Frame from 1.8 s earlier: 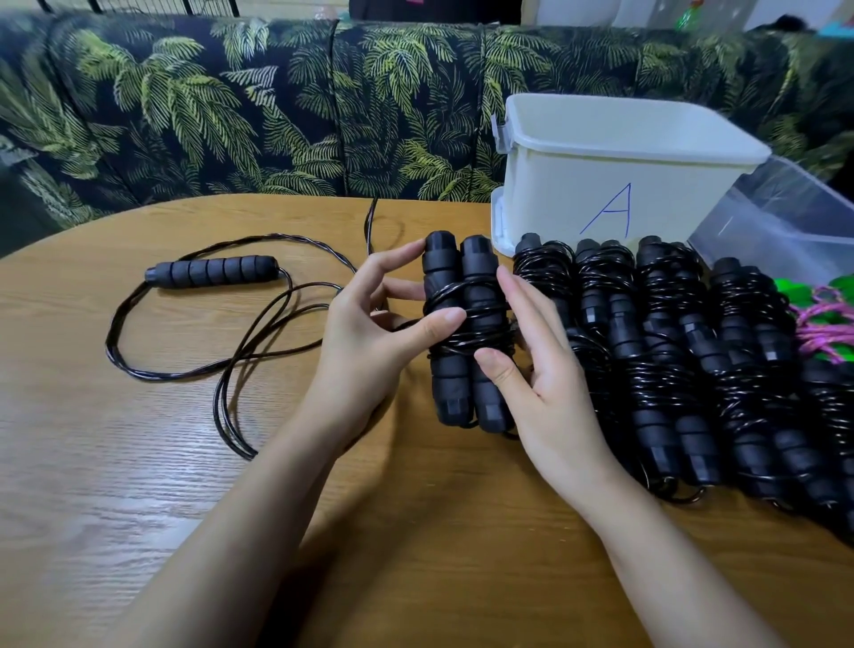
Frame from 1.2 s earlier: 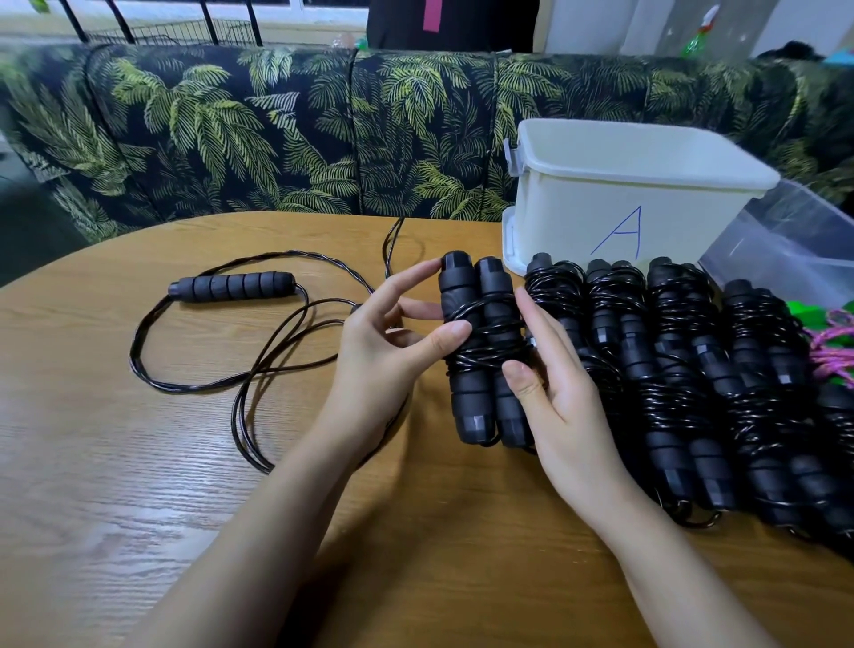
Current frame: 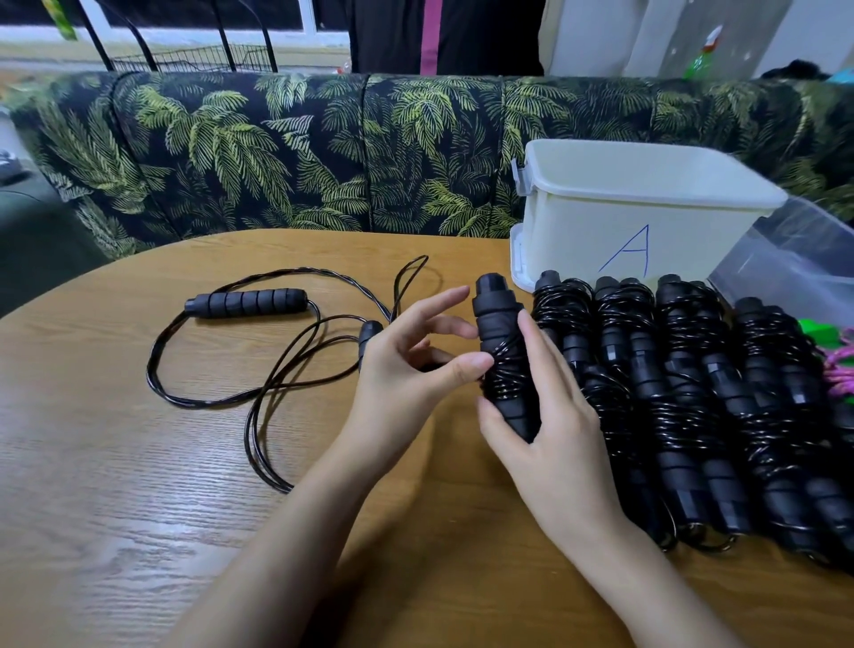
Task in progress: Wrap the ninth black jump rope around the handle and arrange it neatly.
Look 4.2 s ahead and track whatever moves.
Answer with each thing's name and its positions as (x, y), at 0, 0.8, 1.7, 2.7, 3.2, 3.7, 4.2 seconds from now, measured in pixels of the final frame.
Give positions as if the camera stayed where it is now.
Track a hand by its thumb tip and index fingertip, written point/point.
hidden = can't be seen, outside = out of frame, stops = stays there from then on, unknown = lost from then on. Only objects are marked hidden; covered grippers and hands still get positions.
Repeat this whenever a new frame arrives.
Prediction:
black jump rope with foam handles: (508, 358) (489, 363) (496, 371) (495, 376) (504, 383) (507, 383) (486, 390)
left hand: (487, 362)/(467, 294) (488, 365)/(459, 307) (467, 346)/(459, 299) (472, 347)/(455, 305) (501, 362)/(474, 311) (486, 360)/(465, 291) (505, 361)/(467, 303)
right hand: (482, 399)/(522, 312) (463, 402)/(503, 314) (494, 395)/(515, 311) (519, 377)/(511, 311) (471, 419)/(535, 316) (465, 415)/(515, 330) (444, 419)/(500, 315)

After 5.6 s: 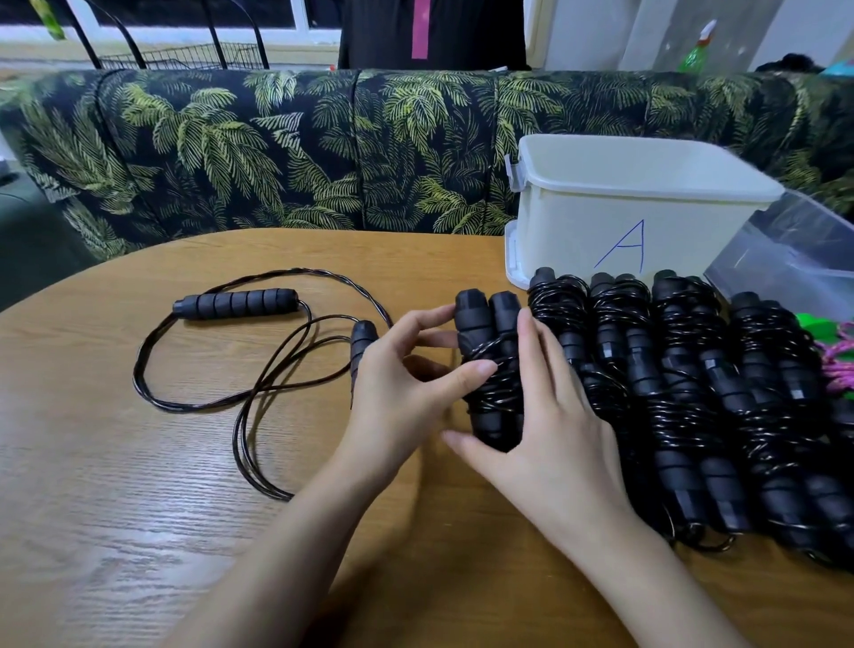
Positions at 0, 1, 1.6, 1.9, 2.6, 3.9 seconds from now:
black jump rope with foam handles: (494, 374) (499, 357) (489, 364) (473, 368) (489, 369) (487, 377)
left hand: (493, 368)/(462, 308) (486, 358)/(457, 282) (478, 347)/(459, 284) (481, 350)/(435, 294) (459, 339)/(454, 289) (466, 344)/(463, 288)
right hand: (436, 430)/(520, 300) (470, 405)/(521, 296) (471, 399)/(503, 301) (449, 403)/(490, 305) (493, 393)/(521, 299) (461, 422)/(497, 315)

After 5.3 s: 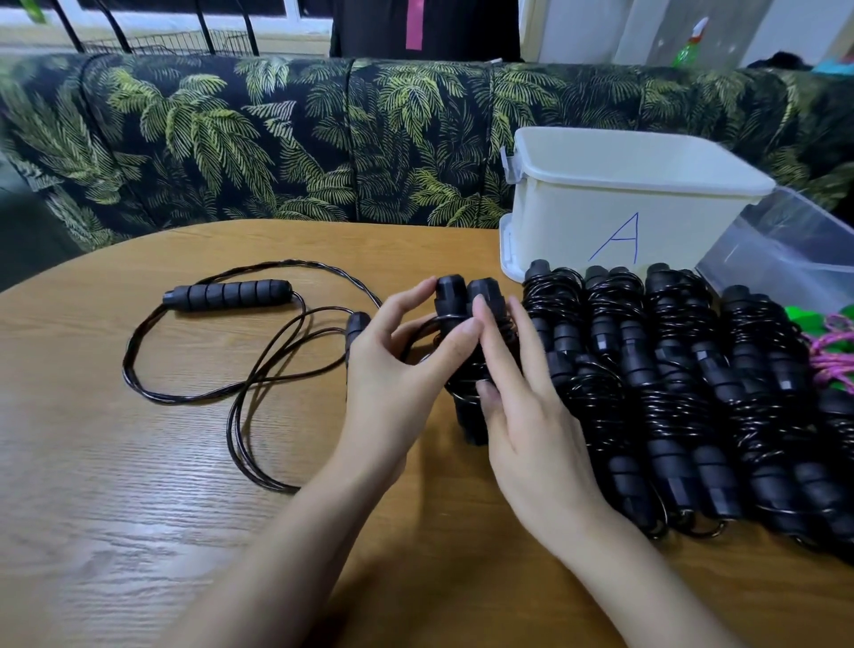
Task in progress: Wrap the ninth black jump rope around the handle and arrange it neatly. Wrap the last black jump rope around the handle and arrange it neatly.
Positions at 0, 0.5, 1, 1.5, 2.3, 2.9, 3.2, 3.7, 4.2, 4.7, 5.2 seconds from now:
black jump rope with foam handles: (468, 361) (501, 360) (468, 388) (493, 373) (463, 399) (498, 336) (715, 264) (716, 281) (738, 291) stops
black jump rope with foam handles: (246, 294) (246, 294) (246, 294) (246, 294) (246, 294) (246, 294) (246, 294) (246, 294) (246, 294) (296, 315) (323, 412)
left hand: (477, 329)/(446, 280) (470, 323)/(429, 353) (431, 300)/(385, 339) (433, 314)/(446, 362) (424, 313)/(440, 307) (445, 248)/(476, 256) (571, 294)/(550, 277) (544, 306)/(524, 286) (249, 326)/(251, 309) (216, 288)/(238, 271) (328, 362)/(356, 359)
right hand: (473, 383)/(476, 295) (470, 400)/(514, 293) (458, 443)/(454, 326) (458, 421)/(498, 296) (433, 455)/(467, 332) (484, 392)/(543, 258) (706, 292)/(791, 209) (689, 284)/(747, 224) (403, 335)/(361, 298) (360, 352)/(353, 309) (355, 431)/(326, 400)

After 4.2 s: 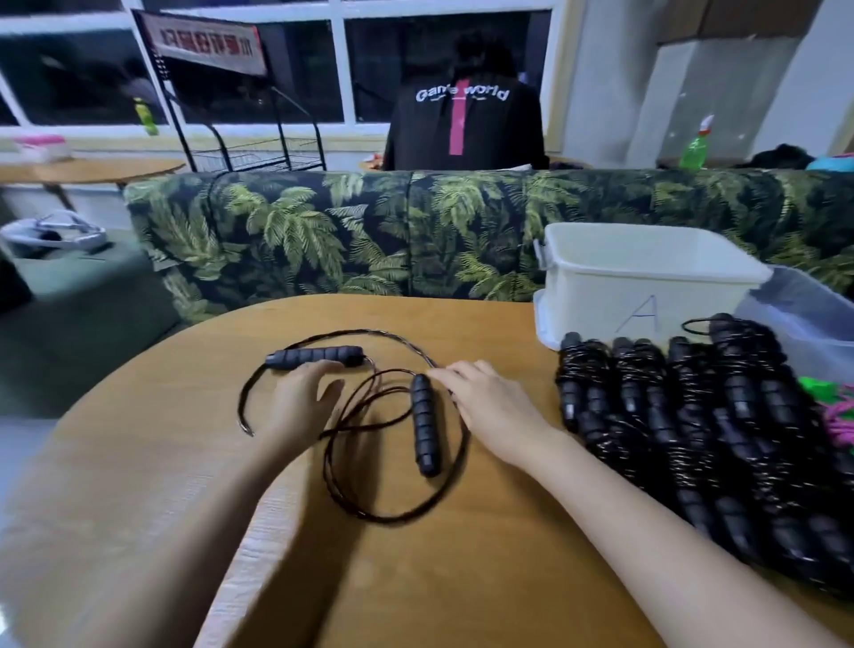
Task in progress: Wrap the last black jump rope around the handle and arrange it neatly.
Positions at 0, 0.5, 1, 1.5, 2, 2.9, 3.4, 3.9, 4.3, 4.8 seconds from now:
black jump rope with foam handles: (336, 358) (370, 376) (399, 455) (420, 454) (422, 467) (373, 462) (365, 493) (370, 483) (391, 477) (392, 482)
left hand: (338, 384)/(338, 371) (305, 352)/(322, 338) (398, 415)/(421, 413) (400, 500)/(410, 422) (438, 439)/(439, 455) (347, 499)/(394, 435) (349, 528)/(355, 453) (355, 514)/(363, 473) (381, 507)/(388, 466) (386, 522)/(389, 461)
right hand: (460, 395)/(427, 363) (423, 408)/(416, 372) (423, 473)/(401, 445) (444, 475)/(428, 405) (404, 524)/(437, 468) (460, 418)/(488, 412) (465, 445)/(476, 463) (475, 516)/(497, 517) (385, 586)/(402, 599) (372, 606)/(400, 618)

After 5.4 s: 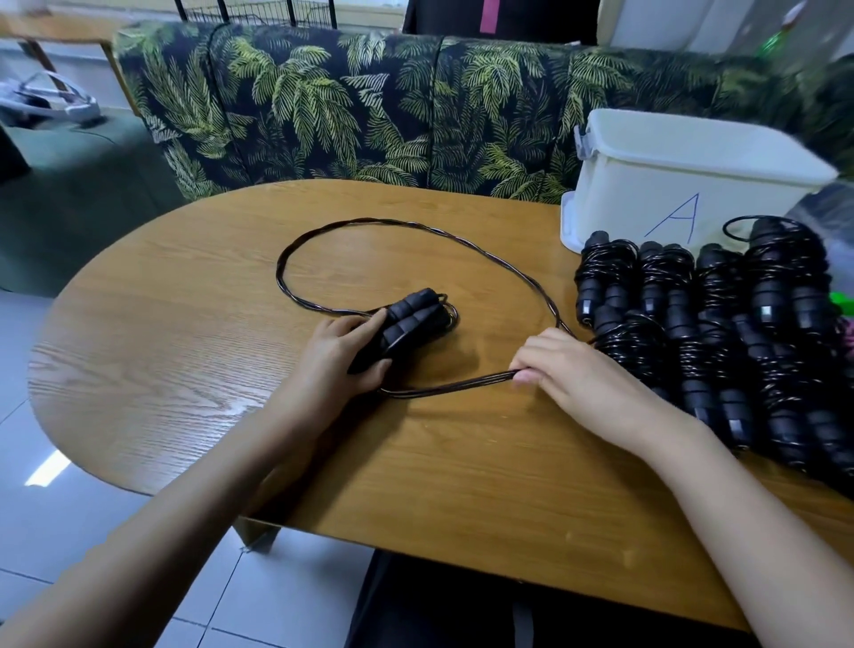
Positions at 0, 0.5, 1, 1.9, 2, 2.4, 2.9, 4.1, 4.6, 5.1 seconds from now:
black jump rope with foam handles: (398, 331) (472, 395) (433, 331) (453, 332) (453, 333) (421, 296) (384, 283) (425, 290) (431, 298) (388, 277)
left hand: (386, 366)/(380, 315) (448, 420)/(462, 342) (395, 409)/(377, 320) (486, 366)/(450, 311) (482, 376)/(446, 308) (429, 340)/(414, 261) (389, 321)/(374, 251) (464, 337)/(413, 272) (461, 336)/(422, 286) (403, 308)/(382, 256)
right hand: (509, 373)/(514, 386) (482, 266)/(493, 292) (450, 338)/(449, 367) (449, 383)/(446, 411) (449, 396)/(452, 411) (508, 373)/(525, 367) (547, 340)/(560, 354) (477, 379)/(502, 392) (442, 397)/(449, 383) (540, 347)/(548, 357)

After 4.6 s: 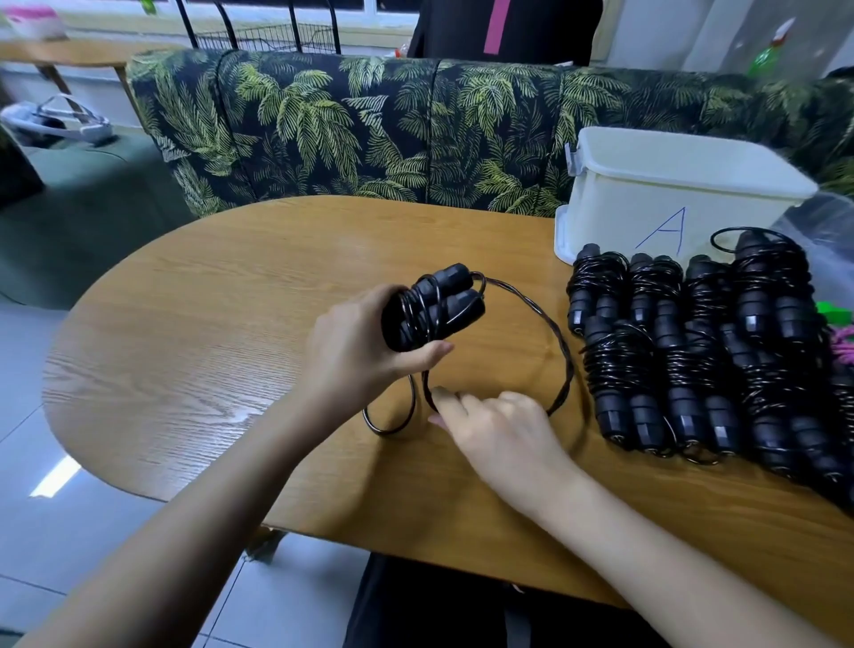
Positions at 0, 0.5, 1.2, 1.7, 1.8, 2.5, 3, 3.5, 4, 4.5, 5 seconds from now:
black jump rope with foam handles: (424, 310) (383, 291) (439, 343) (426, 304) (426, 306) (446, 355) (512, 255) (538, 275) (518, 281) (527, 282) (532, 288)
left hand: (452, 346)/(416, 299) (397, 320)/(378, 271) (433, 395)/(411, 317) (457, 345)/(428, 270) (452, 335)/(428, 278) (448, 283)/(467, 331) (551, 344)/(501, 287) (520, 280)/(497, 267) (506, 267)/(501, 251) (514, 276)/(520, 256) (512, 277)/(528, 271)
right hand: (435, 405)/(443, 391) (527, 357)/(537, 366) (454, 265)/(475, 294) (456, 365)/(451, 384) (445, 365)/(444, 374) (462, 371)/(444, 298) (517, 270)/(546, 247) (570, 272)/(546, 287) (542, 291)/(556, 259) (509, 325)/(552, 262) (521, 311)/(538, 264)

